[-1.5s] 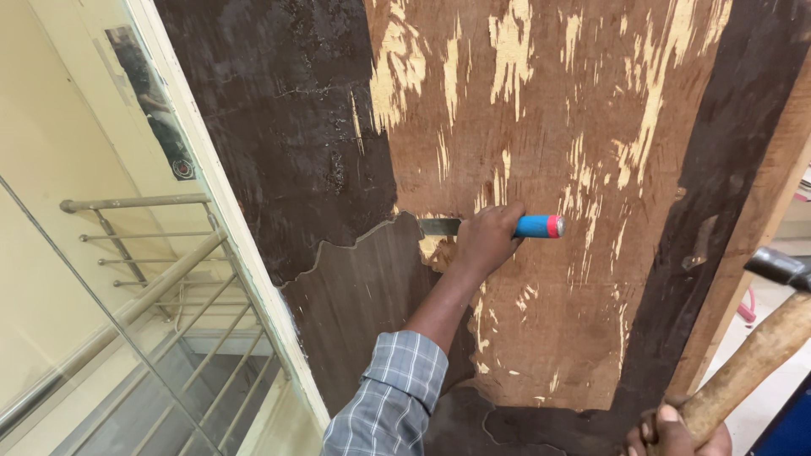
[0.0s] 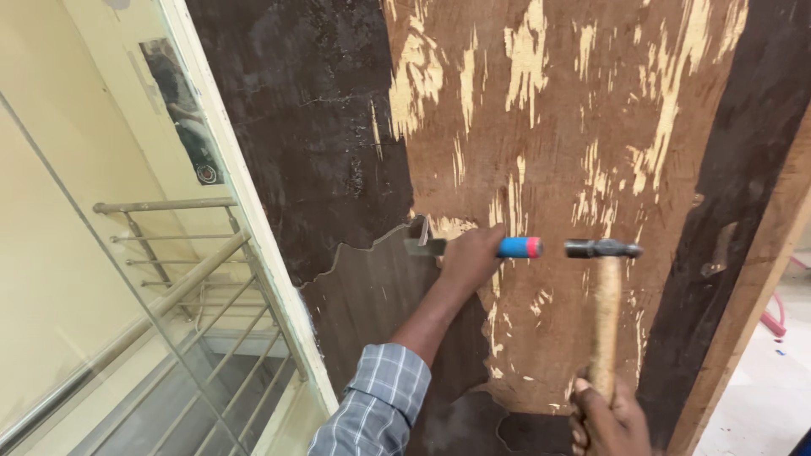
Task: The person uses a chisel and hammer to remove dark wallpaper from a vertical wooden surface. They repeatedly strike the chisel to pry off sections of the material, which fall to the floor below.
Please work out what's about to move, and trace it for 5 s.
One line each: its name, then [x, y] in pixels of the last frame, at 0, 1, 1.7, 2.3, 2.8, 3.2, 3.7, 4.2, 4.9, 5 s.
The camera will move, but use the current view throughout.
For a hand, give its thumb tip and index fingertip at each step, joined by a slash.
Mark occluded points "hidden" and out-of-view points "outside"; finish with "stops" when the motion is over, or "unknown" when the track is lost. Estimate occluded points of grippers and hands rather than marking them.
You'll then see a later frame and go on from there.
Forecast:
chisel with blue and red handle: [504, 247] [514, 195] [514, 190] [490, 255] [506, 200] [500, 194] [501, 189] [500, 191] [476, 262] [491, 308]
ball-peen hammer with wooden handle: [607, 317] [657, 299] [704, 257] [686, 249] [709, 265] [645, 251] [602, 260] [604, 261] [673, 263] [662, 292]
left hand: [502, 251]/[500, 233] [519, 202]/[509, 182] [519, 199]/[510, 176] [491, 263]/[486, 245] [515, 207]/[507, 188] [511, 201]/[504, 178] [510, 198]/[504, 174] [509, 198]/[501, 178] [478, 275]/[477, 249] [492, 320]/[494, 301]
right hand: [580, 385]/[579, 377] [610, 381]/[616, 370] [630, 306]/[642, 302] [626, 330]/[631, 323] [651, 346]/[660, 338] [596, 326]/[606, 322] [594, 312]/[603, 306] [595, 318]/[629, 254] [626, 353]/[685, 307] [615, 380]/[676, 347]

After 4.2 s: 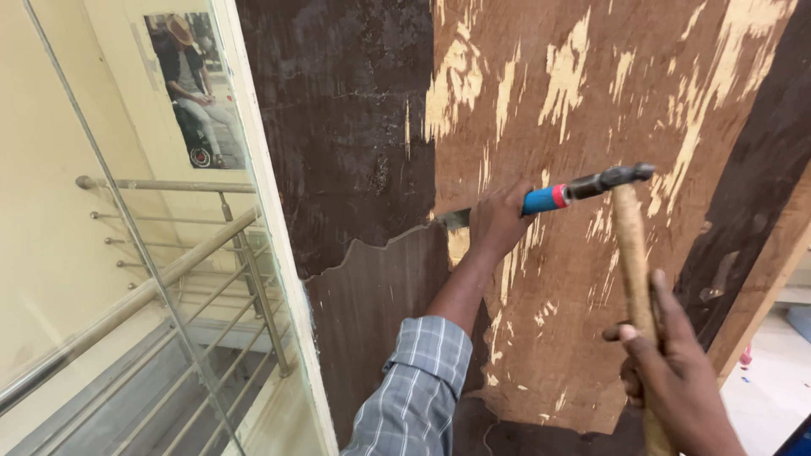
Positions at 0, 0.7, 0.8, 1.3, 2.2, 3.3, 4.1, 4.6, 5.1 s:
chisel with blue and red handle: [528, 204] [494, 272] [506, 318] outside [506, 400] [522, 268] [525, 255] stops
ball-peen hammer with wooden handle: [635, 279] [701, 286] [680, 312] [559, 435] [551, 405] [675, 421] [712, 384] [635, 368] [662, 333]
left hand: [536, 212]/[530, 192] [495, 285]/[497, 259] [506, 330]/[510, 311] outside [511, 394]/[502, 391] [517, 276]/[518, 255] [524, 264]/[527, 244] stops
right hand: [624, 333]/[659, 274] [653, 368]/[708, 328] [633, 395]/[690, 366] outside/[599, 431] [568, 423]/[581, 408] outside [616, 431]/[628, 439] [584, 390]/[599, 395] [609, 339]/[623, 355]

